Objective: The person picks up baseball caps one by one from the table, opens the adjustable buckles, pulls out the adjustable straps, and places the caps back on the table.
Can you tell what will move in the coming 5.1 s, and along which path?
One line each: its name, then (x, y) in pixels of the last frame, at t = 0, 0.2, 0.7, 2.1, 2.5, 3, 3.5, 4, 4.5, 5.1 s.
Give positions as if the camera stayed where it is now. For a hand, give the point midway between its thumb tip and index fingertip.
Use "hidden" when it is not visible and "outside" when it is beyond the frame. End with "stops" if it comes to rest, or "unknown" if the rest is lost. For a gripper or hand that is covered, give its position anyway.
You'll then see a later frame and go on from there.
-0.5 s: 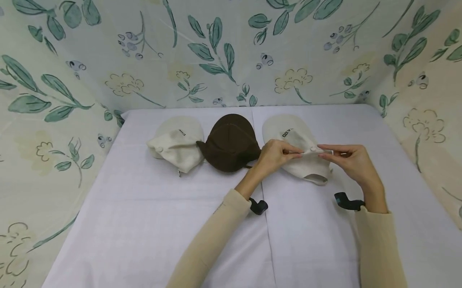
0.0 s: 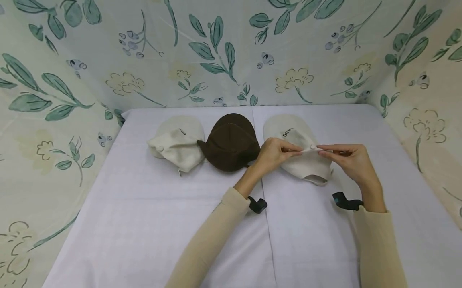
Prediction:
white baseball cap with lettering: (300, 150) (299, 151) (296, 160) (255, 171) (249, 167) (248, 163) (258, 152) (265, 148) stops
left hand: (306, 152) (304, 148) (292, 138) (243, 142) (239, 137) (238, 134) (237, 152) (245, 167) (253, 165) (255, 161)
right hand: (326, 151) (326, 150) (319, 142) (276, 137) (269, 130) (268, 126) (282, 116) (290, 110) stops

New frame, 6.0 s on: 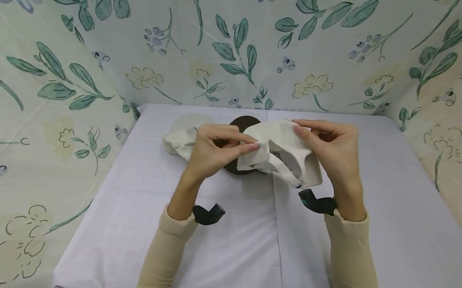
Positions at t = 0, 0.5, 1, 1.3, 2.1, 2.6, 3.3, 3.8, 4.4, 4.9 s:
white baseball cap with lettering: (279, 152) (233, 160) (226, 149) (227, 148) (239, 157) (245, 163) (240, 162) (236, 158) (238, 161) (239, 161)
left hand: (258, 149) (239, 134) (219, 120) (216, 118) (220, 125) (254, 146) (240, 137) (234, 136) (229, 140) (228, 139)
right hand: (301, 126) (282, 144) (267, 148) (258, 154) (277, 137) (267, 144) (255, 148) (257, 148) stops

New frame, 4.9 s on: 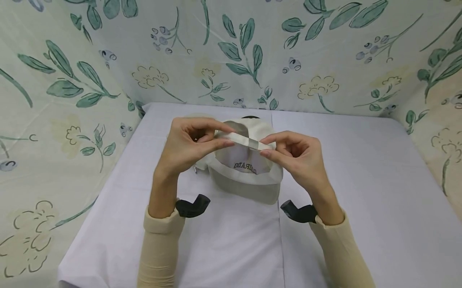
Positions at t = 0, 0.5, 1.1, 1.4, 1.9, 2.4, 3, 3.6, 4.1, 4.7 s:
white baseball cap with lettering: (245, 161) (244, 161) (244, 161) (244, 161) (247, 162) (249, 165) (251, 168) (242, 162) stops
left hand: (234, 139) (233, 140) (230, 141) (234, 143) (250, 148) (253, 154) (255, 155) (248, 142) (252, 142) (255, 140)

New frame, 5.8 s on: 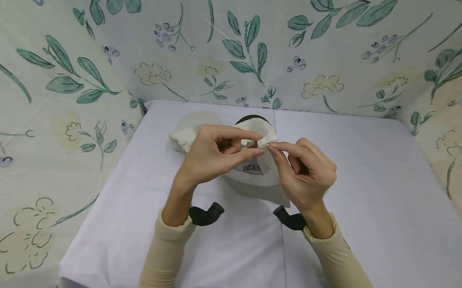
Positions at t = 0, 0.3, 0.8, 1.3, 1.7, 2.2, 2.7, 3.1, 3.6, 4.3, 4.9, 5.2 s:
left hand: (264, 150) (262, 146) (261, 143) (261, 145) (259, 146) (258, 147) (261, 145) (264, 144) (267, 144) (266, 136) (267, 135) (263, 134)
right hand: (278, 148) (277, 149) (278, 147) (285, 143) (285, 140) (287, 141) (286, 141) (286, 140) (279, 144) (276, 145) (274, 146) (270, 148)

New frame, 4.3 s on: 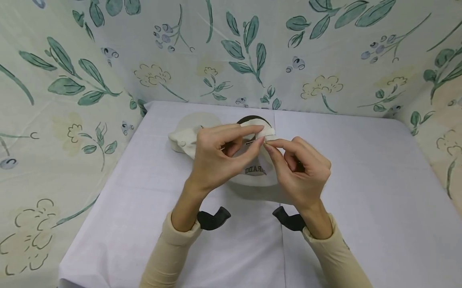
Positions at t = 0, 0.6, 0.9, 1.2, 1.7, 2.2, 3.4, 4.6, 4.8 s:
white baseball cap with lettering: (256, 162) (255, 162) (253, 162) (254, 161) (245, 163) (250, 162) (255, 163) (269, 161) (266, 161)
left hand: (265, 137) (265, 136) (261, 135) (259, 133) (243, 127) (258, 131) (258, 145) (272, 136) (269, 134)
right hand: (274, 146) (272, 147) (268, 148) (268, 149) (257, 151) (260, 153) (283, 141) (303, 131) (302, 131)

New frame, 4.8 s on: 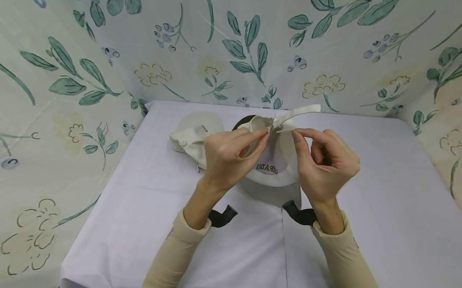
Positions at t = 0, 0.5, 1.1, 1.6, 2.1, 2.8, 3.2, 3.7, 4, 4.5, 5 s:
white baseball cap with lettering: (268, 162) (260, 162) (248, 160) (253, 160) (254, 165) (258, 166) (265, 165) (276, 162) (285, 157) (284, 157) (280, 157)
left hand: (271, 134) (262, 128) (262, 129) (261, 131) (266, 135) (271, 137) (273, 140) (266, 139) (266, 148) (268, 143) (253, 134)
right hand: (304, 131) (293, 136) (290, 146) (282, 141) (280, 141) (285, 138) (294, 137) (327, 125) (337, 121) (334, 121) (328, 127)

